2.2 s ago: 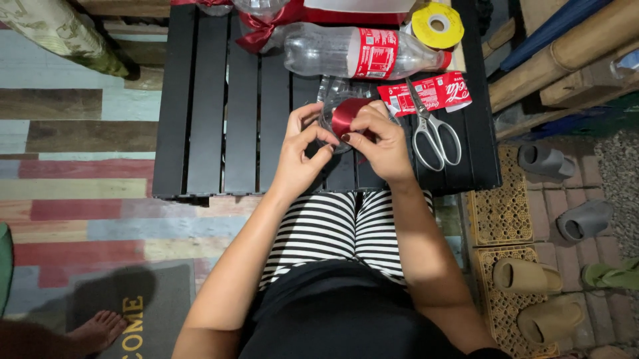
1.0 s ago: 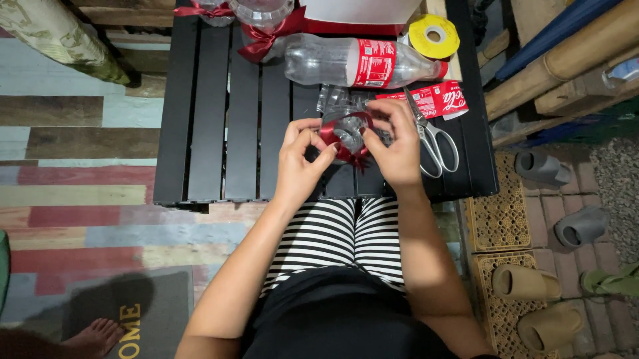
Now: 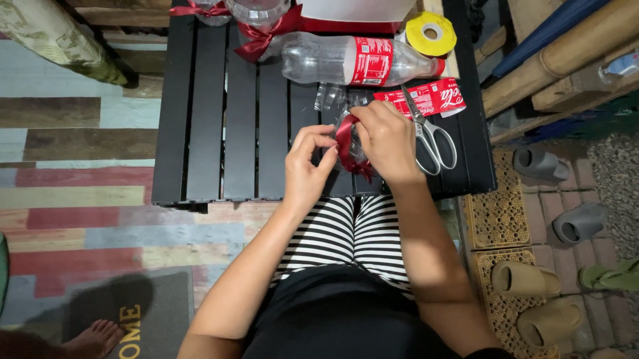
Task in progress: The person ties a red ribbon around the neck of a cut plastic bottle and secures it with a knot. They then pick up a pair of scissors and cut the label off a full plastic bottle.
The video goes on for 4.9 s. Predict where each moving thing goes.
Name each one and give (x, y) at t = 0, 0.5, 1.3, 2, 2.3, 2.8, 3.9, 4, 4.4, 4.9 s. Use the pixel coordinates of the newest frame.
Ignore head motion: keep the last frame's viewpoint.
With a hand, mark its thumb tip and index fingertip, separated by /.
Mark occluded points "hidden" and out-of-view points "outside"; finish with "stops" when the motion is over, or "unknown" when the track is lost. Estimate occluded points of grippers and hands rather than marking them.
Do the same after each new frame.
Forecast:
cut clear plastic bottle: (351, 146) (351, 152) (348, 156) (344, 160) (343, 160) (342, 161) (340, 169) stops
red satin ribbon: (345, 146) (345, 148) (341, 146) (339, 155) (339, 155) (338, 154) (332, 167) (331, 167) (330, 175) (325, 175)
left hand: (337, 147)/(335, 142) (341, 150)/(331, 152) (338, 148)/(328, 155) (329, 143)/(331, 137) (328, 144)/(330, 132) (325, 141)/(328, 140) (317, 156)/(320, 147) (319, 163)/(318, 150) (328, 166)/(323, 149) (313, 153)/(320, 151)
right hand: (359, 118)/(352, 115) (353, 121)/(357, 125) (355, 122)/(357, 131) (351, 127)/(350, 128) (352, 130)/(348, 128) (352, 135)/(345, 132) (350, 138)/(340, 133) (351, 138)/(339, 134) (346, 142)/(336, 138) (345, 146)/(334, 139)

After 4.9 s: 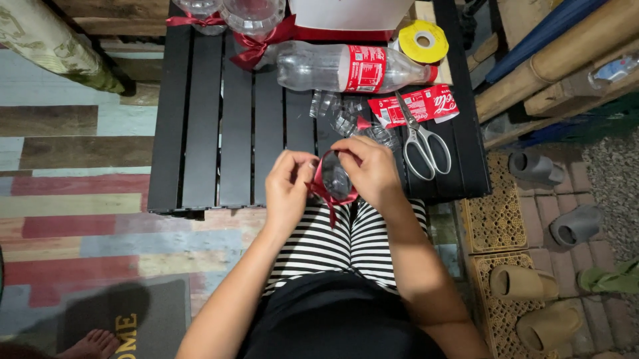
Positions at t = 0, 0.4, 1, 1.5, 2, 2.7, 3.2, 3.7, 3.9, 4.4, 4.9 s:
cut clear plastic bottle: (334, 177) (322, 160) (313, 179) (318, 166) (318, 161) (317, 158) (318, 156) (319, 161) (319, 160) (317, 152) (319, 158)
red satin ribbon: (323, 184) (320, 153) (305, 172) (299, 157) (300, 146) (296, 145) (295, 142) (304, 146) (305, 143) (306, 148) (312, 152)
left hand: (310, 163)/(317, 161) (341, 188)/(341, 183) (286, 166)/(295, 152) (282, 158)/(275, 123) (298, 153)/(302, 155) (295, 154)/(295, 138) (298, 159)/(300, 149) (305, 159)/(310, 151) (316, 170)/(317, 174) (326, 171)/(333, 165) (323, 195)/(308, 175)
right hand: (342, 155)/(331, 149) (344, 140)/(336, 135) (296, 212)/(312, 148) (312, 197)/(325, 142) (309, 189)/(326, 138) (315, 182)/(331, 133) (315, 182)/(332, 131) (308, 184)/(330, 132) (313, 188)/(329, 132) (330, 166)/(337, 130) (341, 153)/(332, 136)

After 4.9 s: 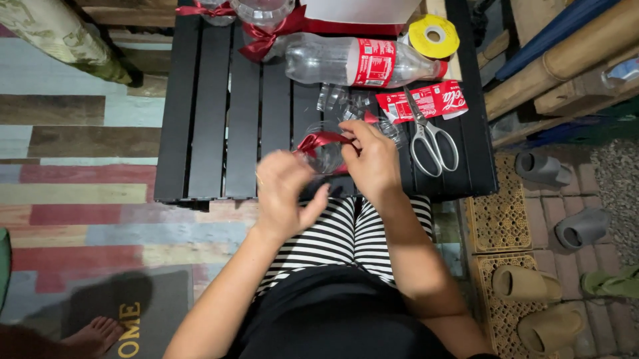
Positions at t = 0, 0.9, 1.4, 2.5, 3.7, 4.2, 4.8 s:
cut clear plastic bottle: (326, 150) (326, 172) (329, 178) (332, 181) (325, 181) (326, 181) (332, 182)
red satin ribbon: (319, 143) (323, 166) (325, 160) (327, 159) (319, 158) (322, 159) (323, 163)
left hand: (329, 185)/(315, 165) (318, 176)/(315, 142) (316, 163)/(326, 148) (328, 158)/(324, 154) (304, 167)/(311, 144) (299, 171)/(314, 158) (312, 173)/(320, 158)
right hand: (348, 145)/(340, 128) (347, 153)/(334, 144) (342, 159)/(328, 150) (347, 156)/(337, 157) (339, 160)/(329, 155) (340, 161)/(327, 156) (349, 160)/(338, 156)

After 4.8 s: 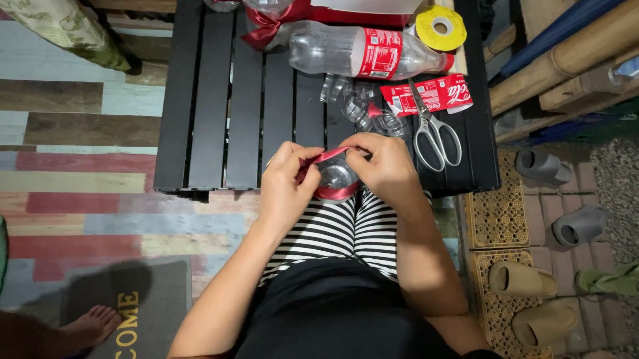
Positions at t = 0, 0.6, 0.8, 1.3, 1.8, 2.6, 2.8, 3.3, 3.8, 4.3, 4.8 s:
cut clear plastic bottle: (334, 177) (340, 178) (339, 176) (334, 160) (337, 161) (335, 142) (332, 142) (326, 137) (322, 136) (315, 146) (316, 154)
red satin ribbon: (326, 158) (329, 159) (331, 165) (335, 172) (336, 171) (323, 151) (322, 151) (314, 150) (310, 149) (304, 140) (302, 135)
left hand: (314, 167)/(322, 152) (326, 165)/(325, 159) (321, 158)/(320, 160) (316, 141)/(312, 143) (315, 145)/(317, 143) (334, 166)/(313, 120) (330, 164)/(309, 119) (325, 161)/(307, 119) (329, 165)/(309, 114) (316, 162)/(288, 105) (307, 165)/(285, 107)
right hand: (352, 155)/(341, 150) (357, 157)/(342, 155) (355, 165)/(345, 154) (353, 156)/(353, 150) (363, 144)/(352, 145) (338, 157)/(347, 124) (336, 159)/(344, 126) (340, 158)/(340, 130) (346, 142)/(343, 134) (339, 140)/(339, 129) (333, 139)/(331, 128)

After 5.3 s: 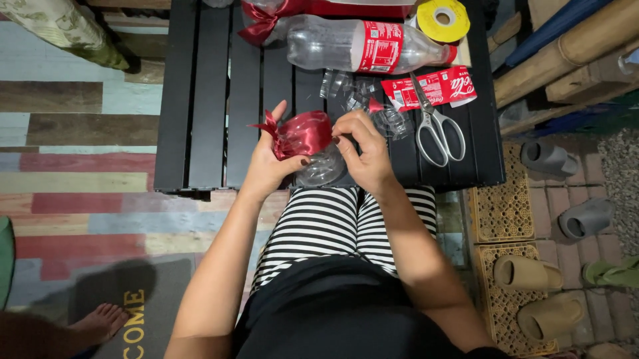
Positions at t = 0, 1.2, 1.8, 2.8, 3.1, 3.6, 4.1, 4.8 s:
cut clear plastic bottle: (316, 153) (327, 139) (325, 142) (344, 139) (349, 138) (353, 135) stops
red satin ribbon: (301, 135) (319, 121) (318, 123) (344, 124) (350, 117) stops
left hand: (309, 162)/(281, 104) (324, 148)/(312, 143) (322, 143)/(315, 135) (337, 144)/(317, 104) (328, 136)/(322, 124) (318, 131)/(319, 118) (336, 146)/(337, 107) (336, 139)/(338, 110)
right hand: (337, 131)/(331, 135) (317, 169)/(342, 121) (314, 165)/(334, 119) (355, 167)/(364, 109) (366, 163)/(364, 115) (379, 151)/(355, 124) (387, 140)/(351, 115) (387, 135)/(350, 122)

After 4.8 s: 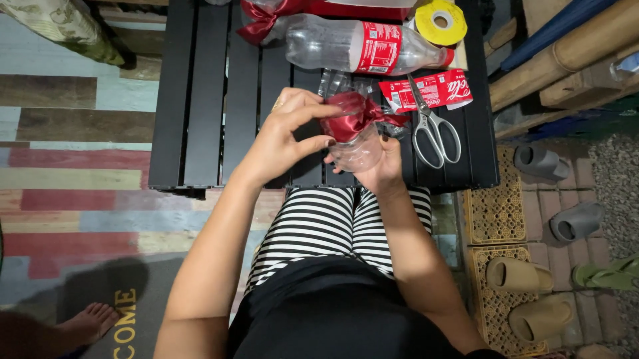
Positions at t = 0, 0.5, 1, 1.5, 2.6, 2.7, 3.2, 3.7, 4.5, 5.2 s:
cut clear plastic bottle: (352, 138) (336, 113) (325, 111) (324, 110) outside outside outside outside stops
red satin ribbon: (350, 118) (335, 106) (322, 122) (319, 122) (187, 2) outside outside outside stops
whole Coca-Cola bottle with red label: (365, 47) (365, 47) (365, 47) (365, 47) (365, 47) (365, 47) (365, 47) (365, 47) (374, 35) (345, 69)
left hand: (333, 140)/(336, 111) (328, 139)/(306, 65) (324, 139)/(300, 81) (328, 143)/(294, 77) (223, 26)/outside (223, 23)/outside (219, 40)/outside (321, 88)/(329, 80) (376, 103)/(365, 59) (370, 123)/(336, 68)
right hand: (384, 137)/(348, 123) (354, 153)/(359, 106) (327, 145)/(346, 104) (346, 98)/(348, 66) (356, 106)/(353, 84) (354, 105)/(354, 82) (348, 110)/(347, 84) (437, 79)/(435, 65) (452, 52)/(453, 33) (360, 167)/(362, 154)

